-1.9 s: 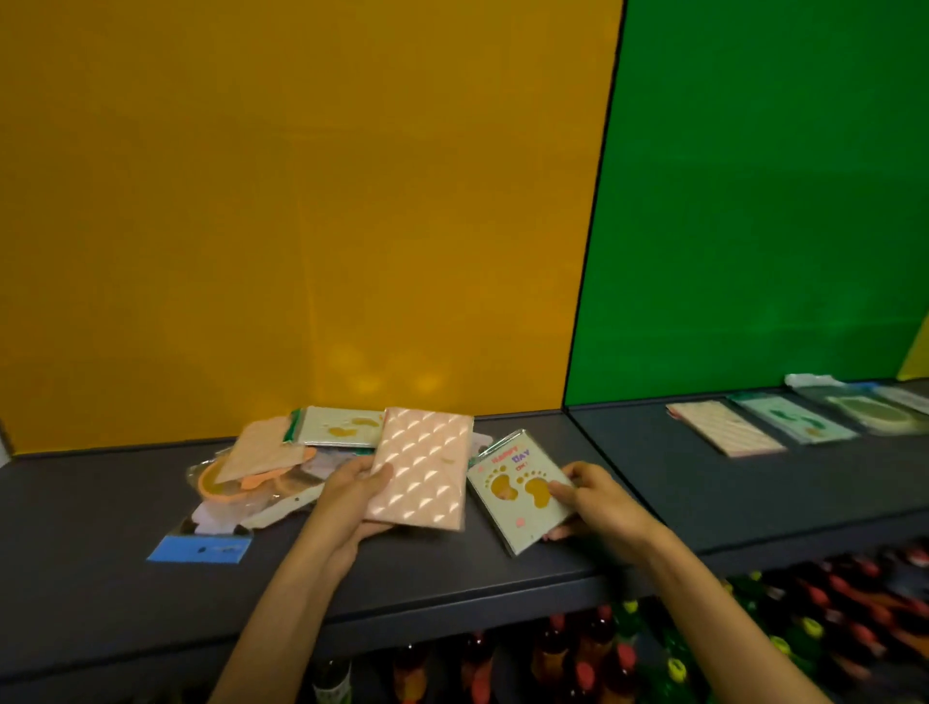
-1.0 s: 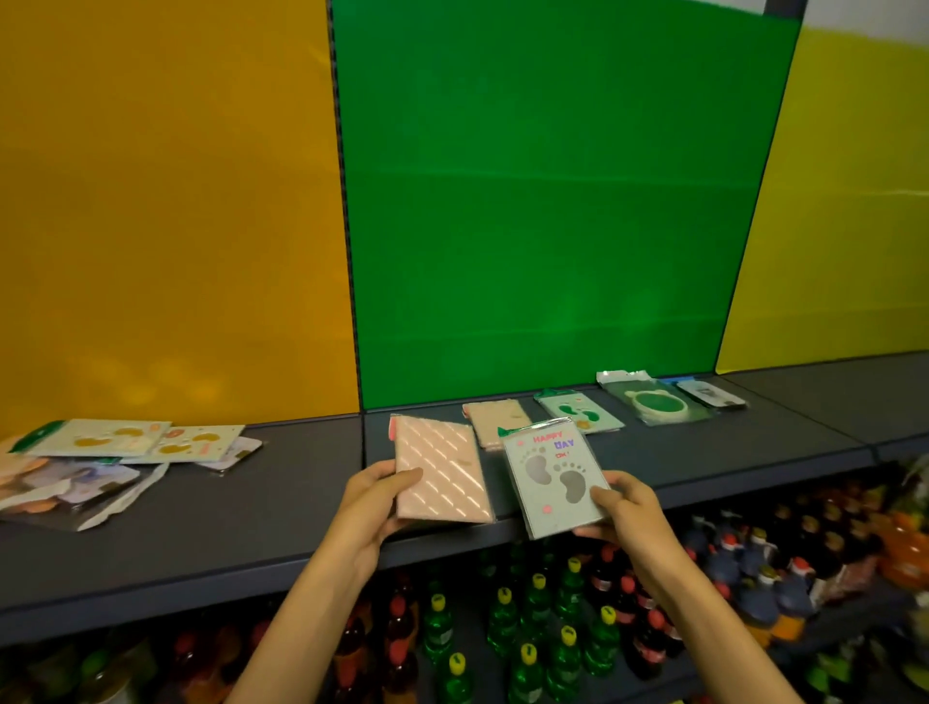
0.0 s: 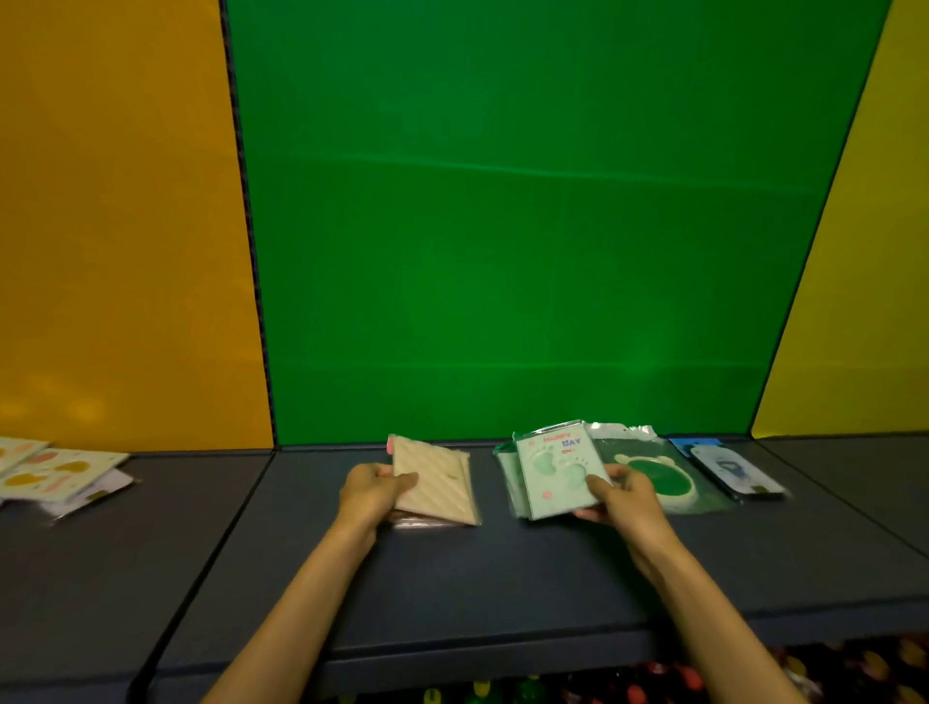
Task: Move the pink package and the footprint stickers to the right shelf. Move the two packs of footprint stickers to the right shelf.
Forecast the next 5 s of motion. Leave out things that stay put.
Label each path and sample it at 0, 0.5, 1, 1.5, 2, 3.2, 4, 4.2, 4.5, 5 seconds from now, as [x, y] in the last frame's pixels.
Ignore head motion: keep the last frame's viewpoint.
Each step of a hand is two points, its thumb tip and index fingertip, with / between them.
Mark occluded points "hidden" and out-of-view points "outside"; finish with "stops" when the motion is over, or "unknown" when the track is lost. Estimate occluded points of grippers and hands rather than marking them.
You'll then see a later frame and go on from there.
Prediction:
Happy Day footprint sticker pack: [560, 469] [555, 470] [542, 479] [554, 474] stops
left hand: [414, 481]/[409, 482] [424, 475]/[405, 474] [472, 476]/[451, 458] [446, 495]/[421, 461] [185, 602]/[153, 555] outside outside outside outside outside
right hand: [586, 478]/[587, 476] [584, 469]/[584, 470] [573, 484]/[590, 500] [512, 494]/[506, 469] [290, 562]/[284, 519] outside [25, 480]/[61, 456] [28, 477]/[70, 452] [25, 474]/[77, 449] [10, 480]/[77, 451]

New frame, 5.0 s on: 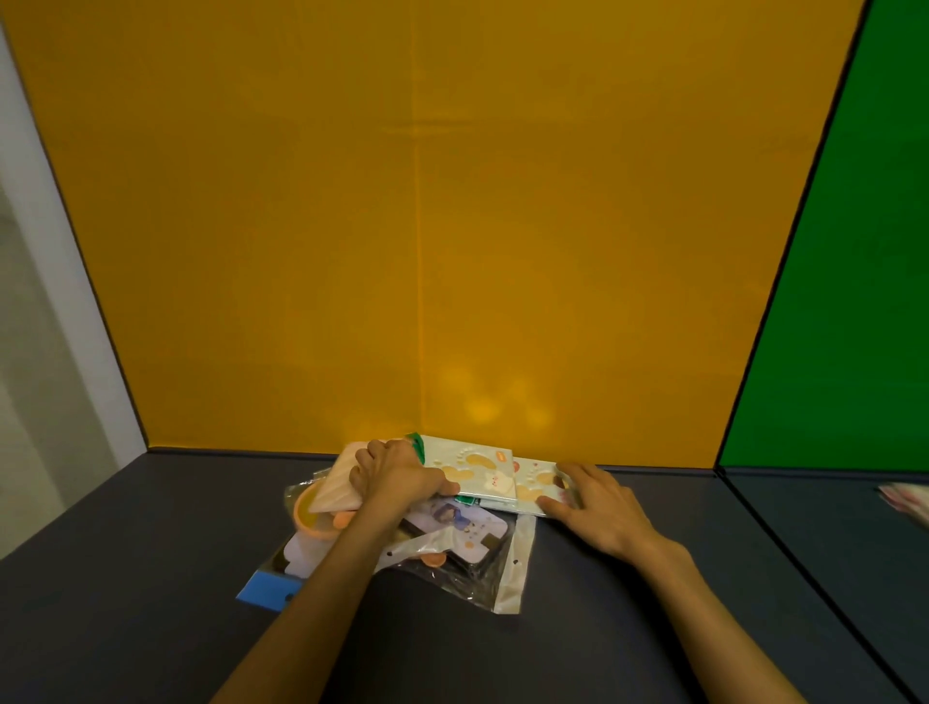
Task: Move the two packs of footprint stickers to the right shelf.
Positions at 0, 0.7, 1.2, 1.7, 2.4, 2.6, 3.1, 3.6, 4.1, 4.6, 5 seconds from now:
footprint sticker pack with orange label: [466, 469] [505, 456] [410, 457] [450, 492] [787, 573] outside outside outside outside outside outside
footprint sticker pack with red cartoon: [534, 486] [570, 502] [544, 493] [567, 496] outside outside outside outside outside outside outside
left hand: [457, 484]/[406, 455] [481, 450]/[465, 429] [409, 458]/[405, 451] [439, 502]/[444, 479] [777, 588]/[766, 550] outside outside outside outside outside outside
right hand: [539, 495]/[555, 463] [549, 511]/[581, 479] [544, 514]/[585, 481] [612, 511]/[608, 515] outside outside outside outside outside outside outside

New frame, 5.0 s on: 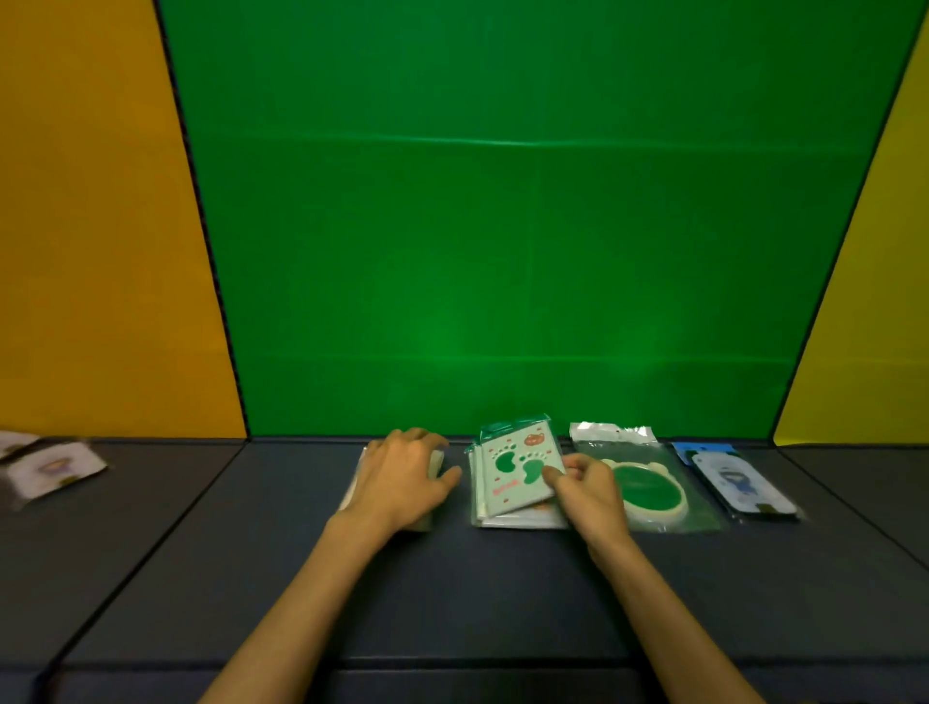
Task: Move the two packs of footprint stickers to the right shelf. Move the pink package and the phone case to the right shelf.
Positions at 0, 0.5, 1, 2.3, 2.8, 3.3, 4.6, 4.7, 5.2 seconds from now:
pink quilted package: outside outside outside outside outside outside outside outside [36, 533]
cartoon phone case: [54, 467] [54, 467] [54, 467] [54, 467] [54, 467] [41, 461] [45, 474] [58, 470] [199, 606]
left hand: [458, 466]/[446, 444] [438, 473]/[426, 449] [308, 556]/[287, 510] outside outside outside outside outside outside
right hand: [544, 471]/[549, 473] [543, 480]/[562, 475] [390, 511]/[391, 485] outside outside outside/[31, 439] outside outside [100, 682]/[113, 663]

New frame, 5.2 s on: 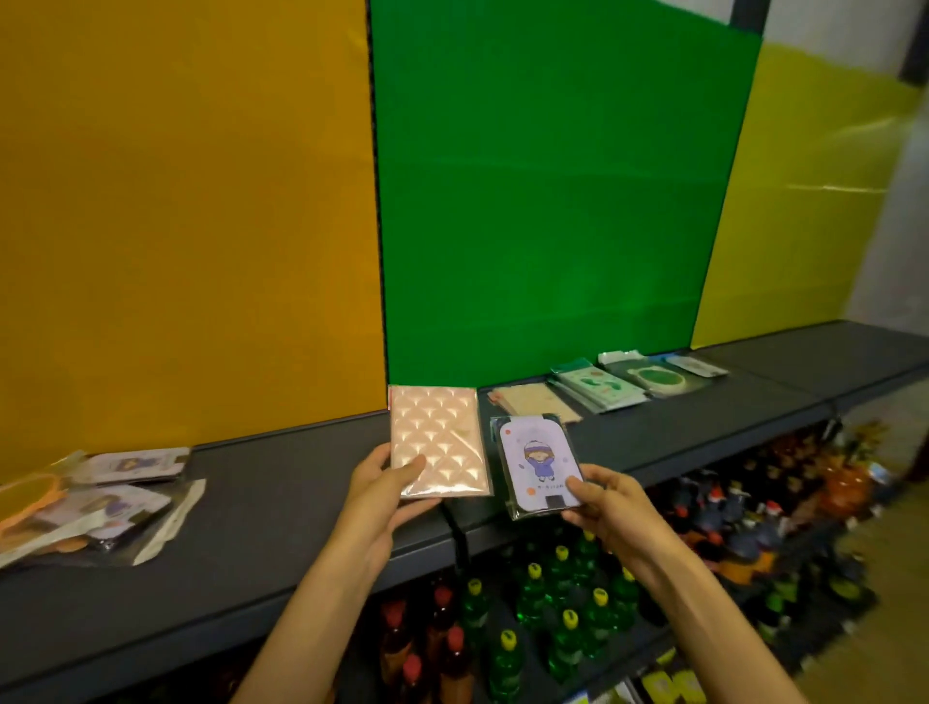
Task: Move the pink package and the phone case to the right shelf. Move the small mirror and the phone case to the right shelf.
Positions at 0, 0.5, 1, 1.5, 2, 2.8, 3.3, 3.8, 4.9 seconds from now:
pink quilted package: [438, 441] [547, 420] [534, 406] [528, 407] [516, 405] stops
cartoon phone case: [539, 463] [657, 450] [647, 403] [639, 379] [676, 362] [672, 372] [664, 368] [664, 368] hidden
left hand: [426, 461]/[421, 445] [545, 432]/[546, 423] [545, 410]/[537, 408] [535, 400]/[525, 402] [674, 359]/[641, 360] [697, 350]/[669, 347] [672, 371]/[642, 364] [587, 439]/[548, 420] [124, 602]/[63, 580]
right hand: [564, 481]/[554, 478] [692, 468]/[678, 463] [675, 408]/[668, 407] [669, 379]/[665, 377] [710, 357]/[701, 355] [710, 364]/[706, 369] [683, 362]/[669, 356] [604, 405]/[586, 397] [226, 490]/[211, 468]

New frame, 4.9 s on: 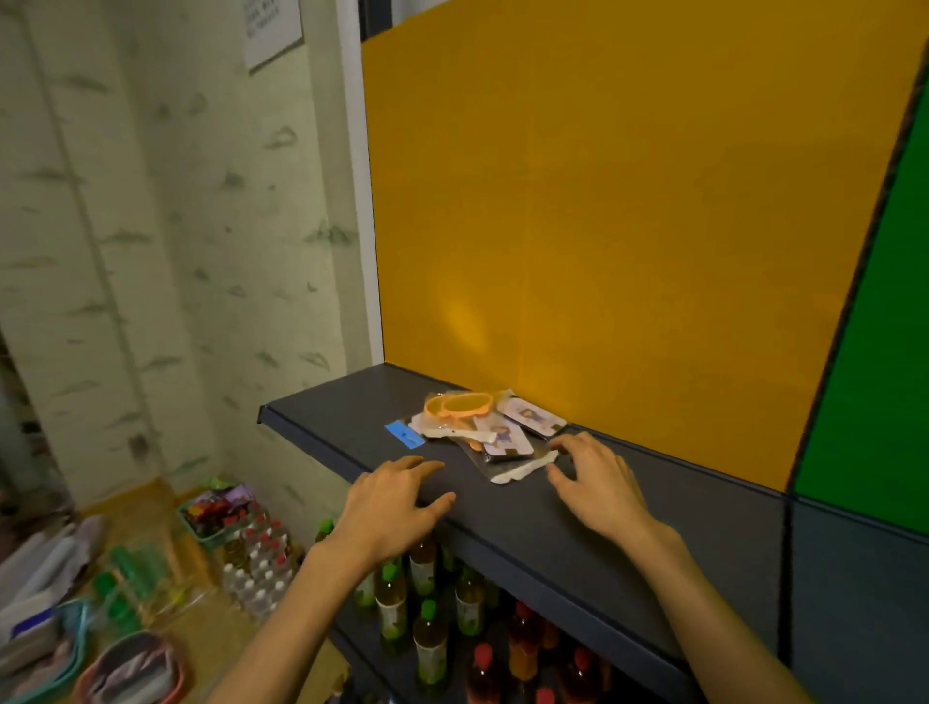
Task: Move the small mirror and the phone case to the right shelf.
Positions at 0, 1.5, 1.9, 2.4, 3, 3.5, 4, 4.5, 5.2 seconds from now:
small orange bear-ear mirror: [466, 404] [461, 402] [436, 400] [395, 373] [395, 380] [422, 382] [507, 408] [802, 592] outside
cartoon phone case: [531, 415] [531, 415] [528, 414] [523, 416] [520, 414] [528, 418] [645, 483] outside hidden
left hand: [454, 491]/[444, 456] [458, 407]/[460, 387] [442, 404]/[429, 400] [382, 382]/[390, 379] [382, 377]/[390, 378] [411, 401]/[424, 394] [490, 448]/[505, 418] [754, 661]/[765, 581] outside
right hand: [545, 462]/[546, 439] [527, 429]/[540, 418] [526, 433]/[543, 425] [516, 421]/[544, 419] [496, 422]/[549, 421] [542, 417]/[550, 425] [670, 502]/[672, 507] outside unknown

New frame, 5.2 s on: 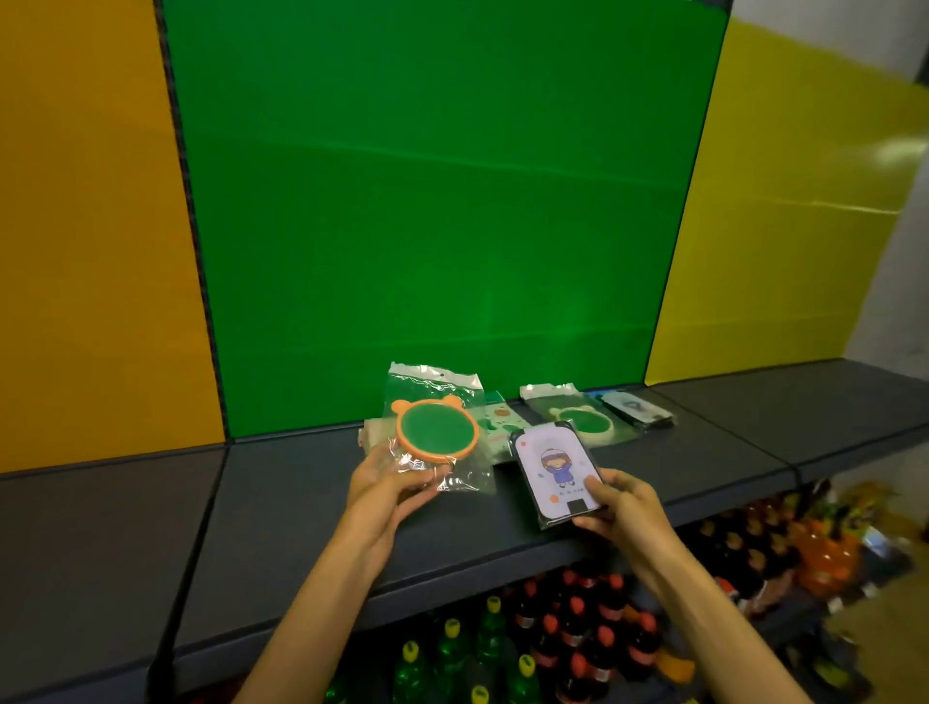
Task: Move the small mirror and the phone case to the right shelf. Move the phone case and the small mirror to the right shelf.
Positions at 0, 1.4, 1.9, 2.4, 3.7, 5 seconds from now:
small orange bear-ear mirror: [437, 430] [611, 402] [629, 399] [629, 399] hidden hidden
cartoon phone case: [557, 470] [653, 389] [654, 395] [674, 391] hidden hidden
left hand: [438, 479]/[419, 438] [596, 420]/[561, 393] [608, 395]/[571, 380] [542, 426]/[498, 399] outside outside
right hand: [584, 479]/[577, 483] [651, 393]/[650, 397] [654, 400]/[656, 399] [573, 410]/[558, 397] outside outside

